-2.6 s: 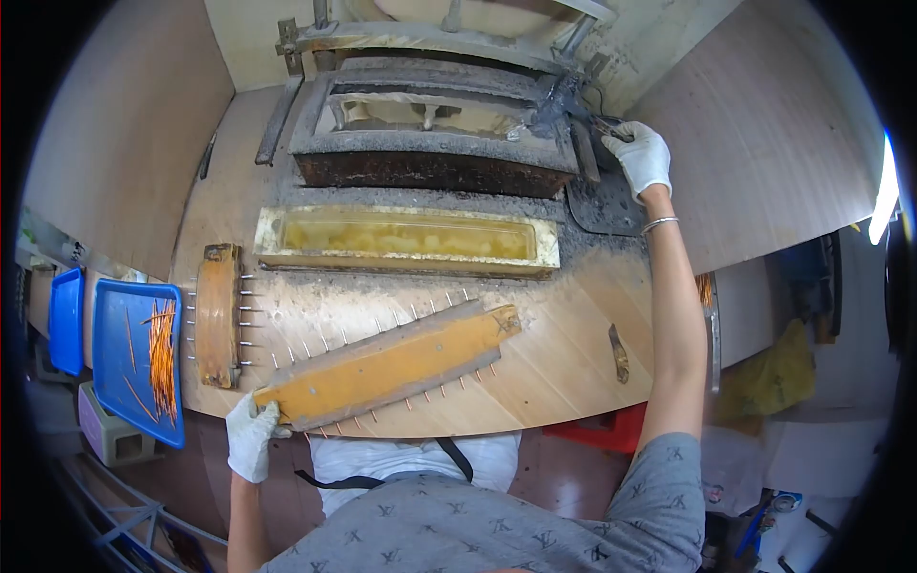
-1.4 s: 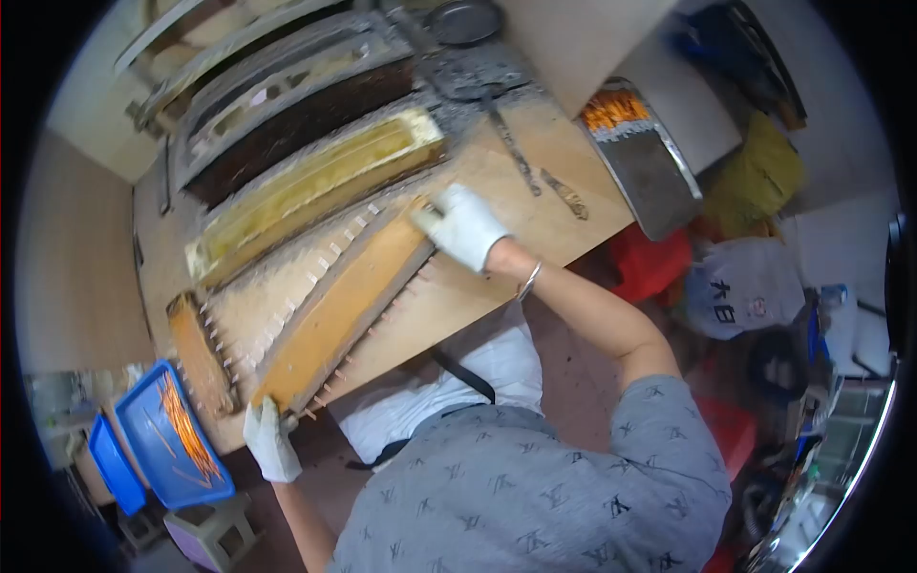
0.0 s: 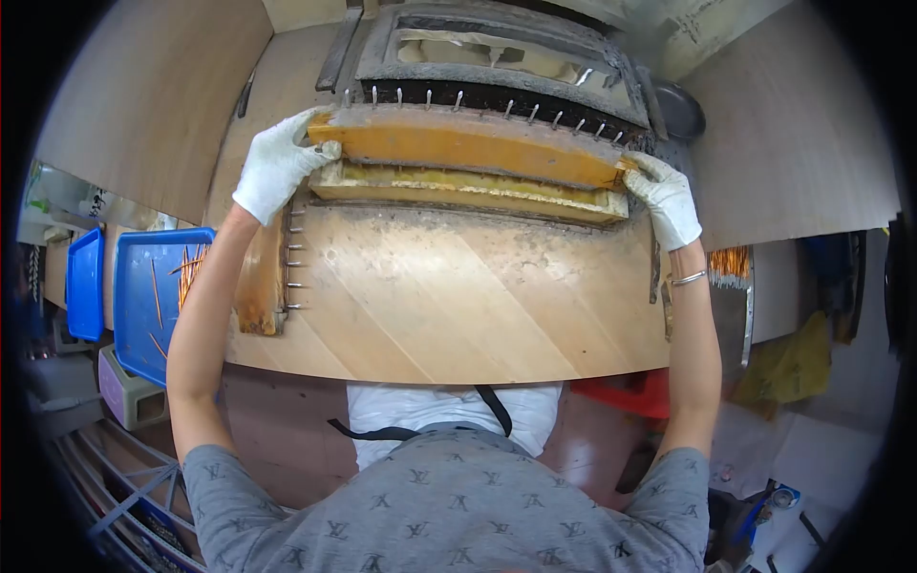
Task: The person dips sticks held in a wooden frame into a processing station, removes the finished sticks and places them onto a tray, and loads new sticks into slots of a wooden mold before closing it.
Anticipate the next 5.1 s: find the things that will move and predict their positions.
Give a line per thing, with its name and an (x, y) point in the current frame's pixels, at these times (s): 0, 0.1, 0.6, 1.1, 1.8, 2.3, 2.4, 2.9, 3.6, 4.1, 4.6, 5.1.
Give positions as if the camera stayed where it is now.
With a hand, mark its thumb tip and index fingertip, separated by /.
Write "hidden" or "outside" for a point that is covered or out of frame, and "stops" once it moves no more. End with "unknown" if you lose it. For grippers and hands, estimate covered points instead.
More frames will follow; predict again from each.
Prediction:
long wooden frame holding sticks: (473, 146) (471, 148) (472, 151) (505, 24) (500, 40) stops
left hand: (337, 146)/(324, 112) (336, 147)/(325, 111) (334, 148)/(324, 111) outside (373, 22)/outside (374, 25)/(361, 1) stops
right hand: (625, 176)/(624, 156) (624, 177)/(624, 155) (628, 175)/(628, 154) (684, 67)/(677, 57) (662, 68)/(657, 59) stops

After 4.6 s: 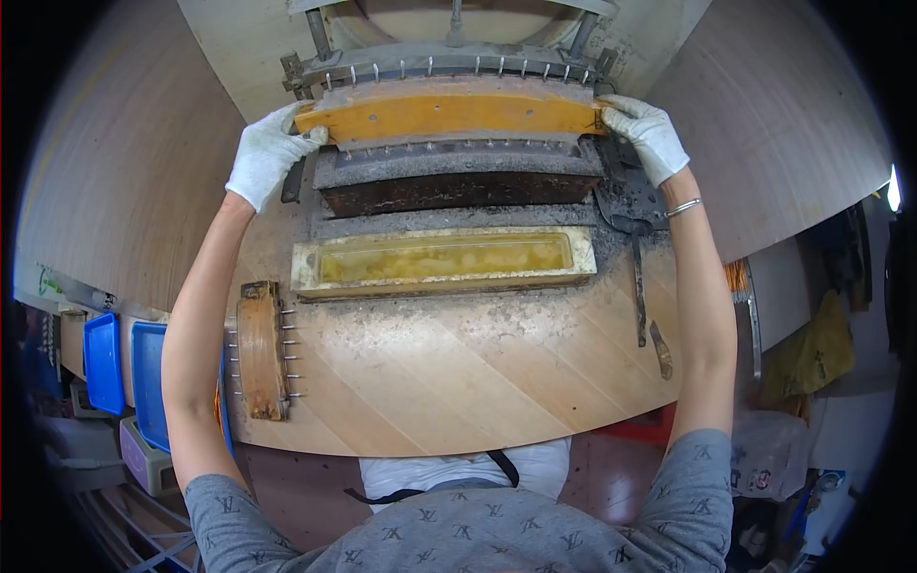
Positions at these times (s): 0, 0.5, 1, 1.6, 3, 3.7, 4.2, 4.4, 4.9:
long wooden frame holding sticks: (451, 115) (451, 116) (449, 85) (477, 355) (500, 391) (547, 377) stops
short wooden mold lid: (261, 350) (261, 350) (261, 350) (261, 350) (261, 350) (261, 350) (261, 350) (261, 350) (262, 387)
short grooved wooden mold base: (265, 354) (265, 354) (265, 354) (265, 354) (265, 354) (265, 354) (265, 354) (265, 354) (270, 390)
left hand: (324, 132)/(308, 106) (326, 133)/(312, 106) (314, 104)/(296, 73) (339, 376)/(330, 344) (392, 445)/(375, 410) (506, 507)/(474, 483) (400, 490)/(400, 482) (336, 478)/(338, 473) (307, 467)/(283, 449)
right hand: (602, 112)/(599, 102) (599, 112)/(596, 101) (598, 97)/(602, 77) (640, 325)/(629, 319) (674, 340)/(681, 335) (485, 433)/(437, 375) (308, 408)/(304, 374) (260, 437)/(260, 422) (294, 450)/(295, 436)

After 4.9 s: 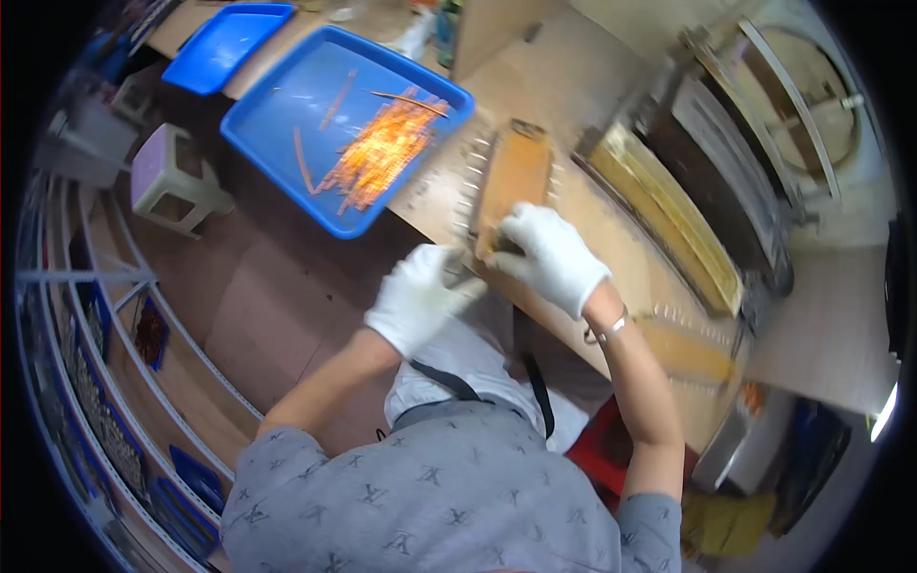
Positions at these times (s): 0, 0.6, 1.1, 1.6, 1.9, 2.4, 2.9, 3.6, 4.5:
short wooden mold lid: (513, 183) (535, 210) (583, 257) (661, 256) (670, 280) (676, 262) (550, 123) (529, 124) (529, 124)
short grooved wooden mold base: (512, 192) (534, 216) (577, 265) (546, 250) (554, 252) (554, 252) (554, 252) (545, 251) (549, 258)
bunch of copper sticks with silver tips: hidden hidden hidden (556, 254) (556, 254) (556, 254) (556, 254) (553, 253) (535, 241)
left hand: (477, 286)/(461, 250) (494, 263)/(472, 201) (493, 254)/(513, 190) (482, 245)/(505, 186) (640, 253)/(637, 247) (541, 155)/(554, 136) (517, 228)/(516, 196) (521, 248)/(507, 170) (529, 243)/(517, 158)
right hand: (498, 261)/(511, 249) (485, 255)/(497, 248) (489, 224)/(506, 228) (713, 219)/(684, 222) (738, 271)/(710, 259) (742, 245)/(706, 237) (591, 145)/(581, 161) (587, 221)/(591, 230) (523, 201)/(527, 214)

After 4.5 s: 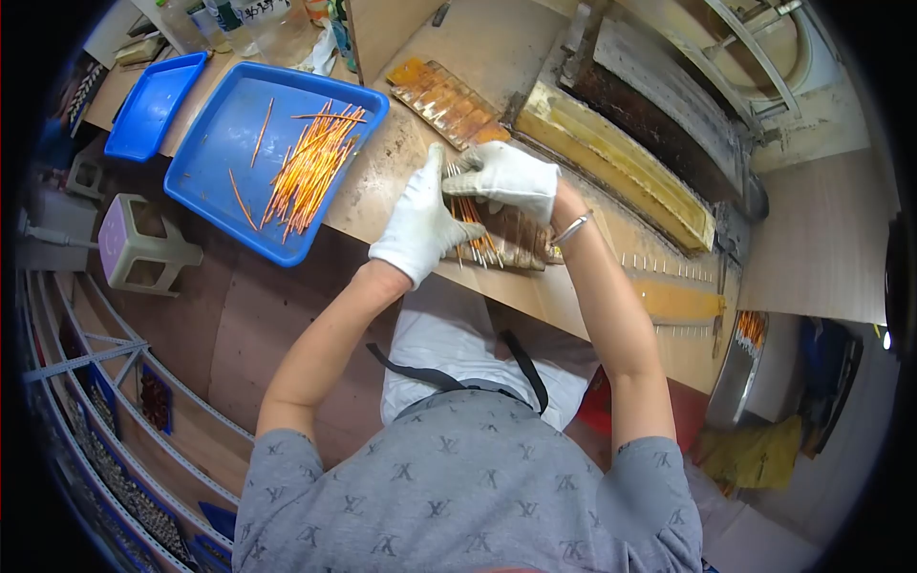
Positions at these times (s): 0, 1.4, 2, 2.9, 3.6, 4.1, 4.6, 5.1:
bunch of copper sticks with silver tips: (473, 222) (596, 236) (643, 298) (772, 334) hidden hidden hidden hidden
left hand: (470, 226)/(435, 145) (489, 244)/(492, 241) (630, 330)/(613, 352) (662, 338)/(642, 360) (653, 359)/(633, 375) (568, 353)/(550, 321) (454, 332)/(482, 313) (277, 274)/(296, 270)
right hand: (449, 186)/(459, 197) (599, 235)/(583, 230) (646, 310)/(628, 306) (766, 338)/(765, 339) (734, 381)/(727, 377) (614, 383)/(604, 374) (495, 382)/(476, 346) (545, 489)/(523, 469)

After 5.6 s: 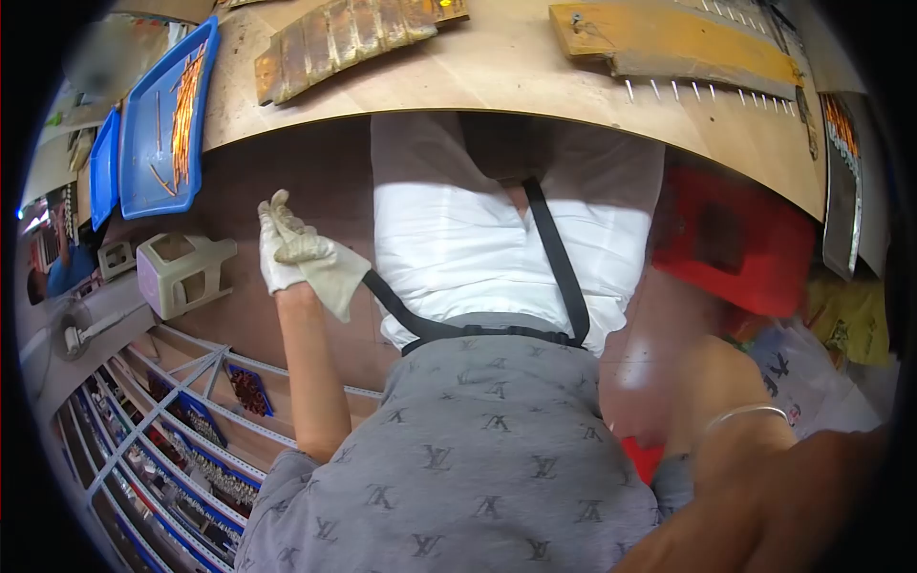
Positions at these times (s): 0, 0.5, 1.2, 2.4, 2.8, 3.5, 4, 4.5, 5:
left hand: (263, 205)/(281, 196) (272, 203)/(291, 191) (276, 199)/(296, 192) (271, 195)/(293, 184) (277, 193)/(298, 184) (285, 199)/(306, 191) (319, 155)/(342, 154) (435, 129)/(452, 129) (555, 206)/(539, 195)
right hand: (365, 489)/(336, 427) (264, 502)/(242, 452) (269, 501)/(236, 475) unknown

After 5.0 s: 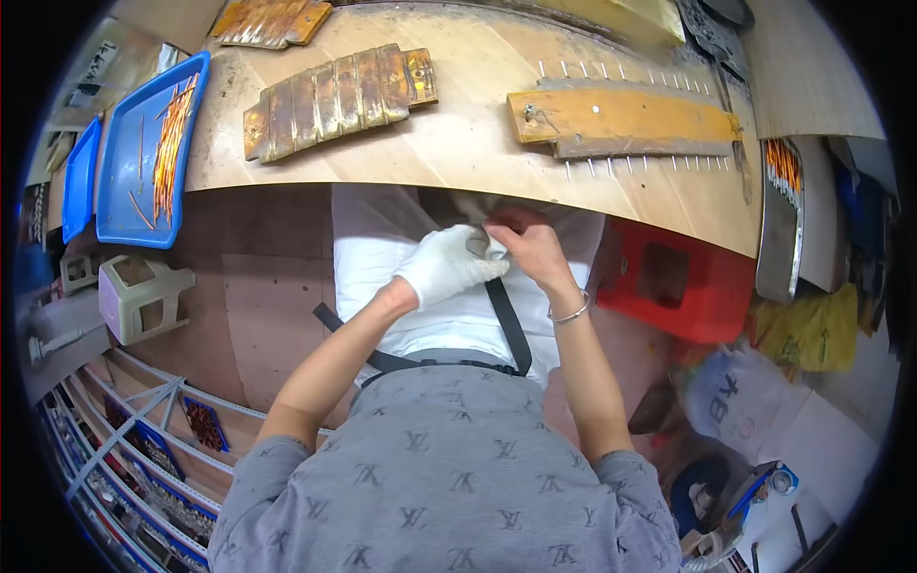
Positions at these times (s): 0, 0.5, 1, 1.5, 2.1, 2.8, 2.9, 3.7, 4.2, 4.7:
left hand: (501, 262)/(487, 252) (471, 238)/(471, 244) (506, 261)/(498, 256) (486, 264)/(488, 261) (490, 277)/(473, 276) (487, 265)/(478, 236) (485, 264)/(480, 238) (459, 202)/(452, 199) (422, 198)/(428, 192) (498, 251)/(490, 285)
right hand: (490, 228)/(490, 218) (499, 233)/(501, 201) (486, 249)/(480, 260) (491, 238)/(481, 230) (464, 240)/(459, 227) (515, 194)/(483, 181) (503, 197)/(474, 180) (460, 238)/(460, 230) (454, 239)/(455, 214) (511, 198)/(487, 178)

